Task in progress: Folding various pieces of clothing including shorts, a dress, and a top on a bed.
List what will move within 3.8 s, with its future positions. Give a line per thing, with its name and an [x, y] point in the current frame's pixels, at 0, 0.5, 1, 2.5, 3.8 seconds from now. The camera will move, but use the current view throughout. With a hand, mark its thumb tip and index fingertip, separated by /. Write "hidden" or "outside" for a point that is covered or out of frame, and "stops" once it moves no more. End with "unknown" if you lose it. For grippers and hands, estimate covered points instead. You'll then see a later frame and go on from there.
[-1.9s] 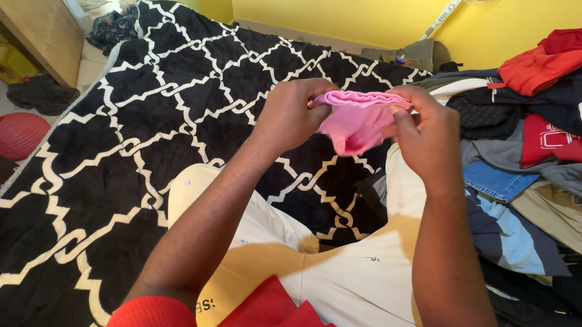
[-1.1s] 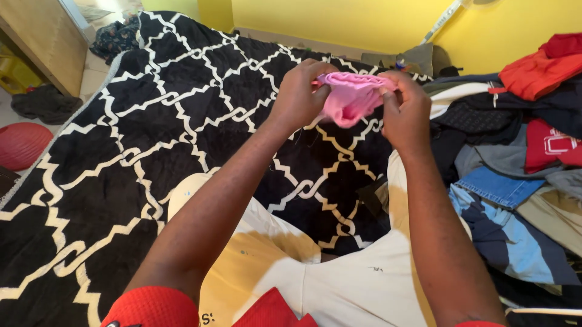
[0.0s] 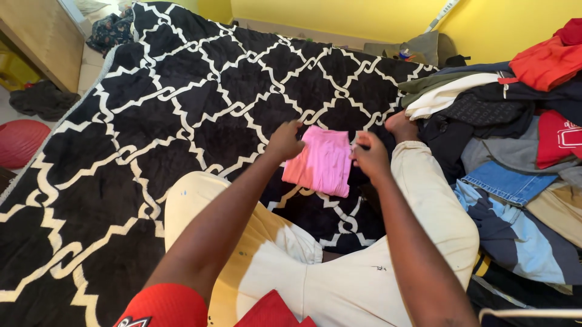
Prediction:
pink shorts: [320, 162] [320, 160] [314, 163] [97, 192] [144, 179]
left hand: [303, 144]/[302, 126] [308, 172]/[295, 172] [299, 164]/[309, 176] [88, 207]/[80, 199] [166, 154]/[170, 152]
right hand: [356, 148]/[359, 135] [335, 177]/[351, 171] [329, 175]/[331, 176] [331, 182]/[324, 183] [366, 173]/[350, 180]

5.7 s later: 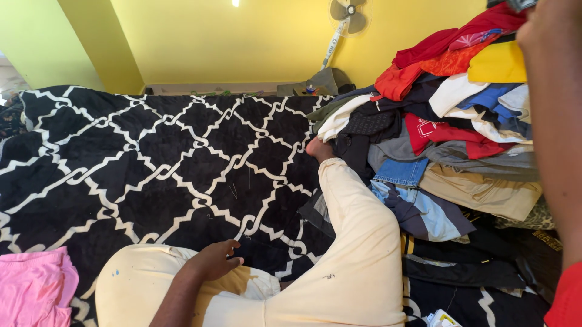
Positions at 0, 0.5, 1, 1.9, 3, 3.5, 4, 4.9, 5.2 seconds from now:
blue denim shorts: hidden [418, 23] [286, 187] [251, 198] [262, 184] [255, 204] stops
left hand: [242, 259]/[238, 245] [246, 252]/[241, 234] [187, 204]/[191, 191] [262, 218]/[252, 186] [188, 144]/[176, 145] [196, 195]/[180, 192] [195, 212]/[185, 212] [185, 209]/[185, 199] [185, 210]/[185, 198]

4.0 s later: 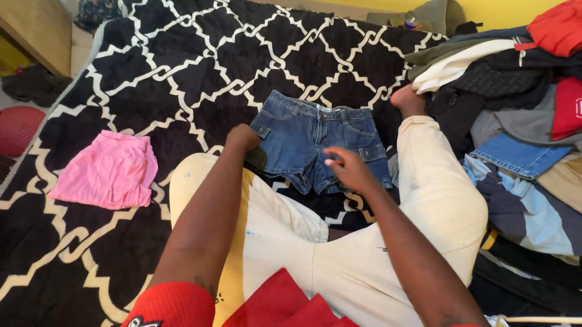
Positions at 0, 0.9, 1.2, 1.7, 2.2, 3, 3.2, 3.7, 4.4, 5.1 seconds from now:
blue denim shorts: [316, 144] [318, 147] [318, 146] [316, 146] [313, 145] [312, 145] [314, 143] [351, 147] [349, 148] [327, 138]
left hand: [258, 140]/[248, 137] [250, 135]/[252, 125] [251, 135]/[251, 124] [251, 135]/[251, 125] [262, 140]/[267, 137] [262, 129]/[263, 117] [262, 128]/[263, 115] [341, 149]/[343, 135] [328, 168]/[311, 151] [298, 131]/[299, 119]
right hand: [328, 164]/[325, 153] [324, 162]/[320, 160] [302, 187]/[313, 156] [314, 169]/[313, 160] [314, 168]/[314, 159] [317, 162]/[314, 155] [331, 150]/[324, 153] [394, 129]/[376, 137] [380, 150]/[386, 142] [362, 140]/[365, 133]

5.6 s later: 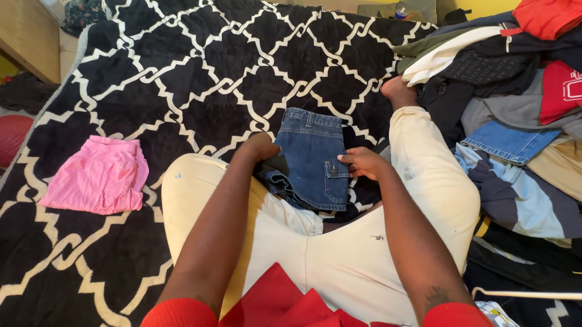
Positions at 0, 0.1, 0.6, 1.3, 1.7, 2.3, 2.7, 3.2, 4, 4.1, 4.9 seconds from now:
blue denim shorts: [309, 159] [309, 159] [312, 152] [314, 128] [331, 83] [304, 150] [305, 149] [301, 133] [307, 130] stops
left hand: [276, 151]/[270, 150] [282, 149]/[271, 148] [294, 122]/[288, 128] [289, 113]/[290, 109] [290, 111]/[290, 90] [283, 175]/[291, 159] [288, 175]/[301, 158] [292, 132]/[283, 127] [286, 129]/[280, 123] [286, 129]/[283, 122] [281, 127]/[273, 121]
right hand: [336, 158]/[337, 157] [334, 155]/[335, 154] [354, 130]/[356, 130] [365, 118]/[372, 112] [369, 114]/[382, 103] [344, 188]/[336, 166] [340, 189]/[334, 156] [321, 176]/[333, 148] [341, 129]/[347, 124] [343, 126]/[346, 117] [330, 140]/[336, 124]

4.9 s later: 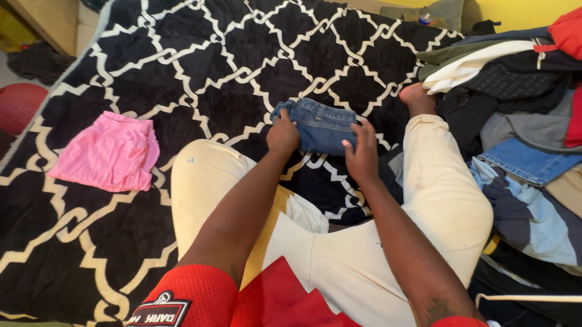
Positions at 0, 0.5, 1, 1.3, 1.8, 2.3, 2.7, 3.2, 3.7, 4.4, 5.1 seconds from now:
blue denim shorts: [318, 126] [315, 128] [314, 129] [312, 129] [314, 130] [312, 132] [311, 132] [307, 119] [149, 103] [107, 148] [127, 154]
left hand: [295, 123]/[288, 116] [316, 139]/[312, 122] [306, 143]/[285, 144] [314, 136]/[300, 148] [316, 132]/[305, 136] [315, 131]/[306, 135] [315, 129]/[298, 126] [304, 122]/[286, 110] [156, 115]/[141, 106] [113, 153]/[94, 159] [92, 160]/[28, 158]
right hand: [344, 141]/[352, 125] [333, 151]/[334, 136] [347, 146]/[343, 141] [346, 149]/[342, 144] [348, 144]/[344, 143] [348, 143]/[343, 148] [347, 140]/[340, 150] [373, 125]/[357, 134] [365, 131]/[355, 138] [355, 137]/[347, 143] [346, 145]/[340, 154]

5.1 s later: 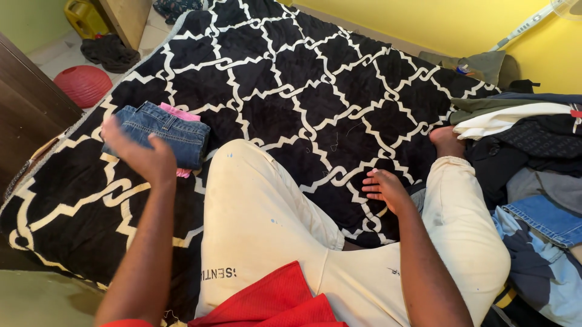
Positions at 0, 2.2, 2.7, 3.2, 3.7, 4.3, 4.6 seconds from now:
white and yellow floral garment: hidden hidden hidden hidden outside outside [569, 150]
left hand: [154, 136]/[109, 124] [316, 224]/[322, 210] [320, 218]/[324, 206] [322, 217]/[325, 205] [322, 217]/[326, 206] [370, 195]/[370, 192] [368, 175]/[367, 180]

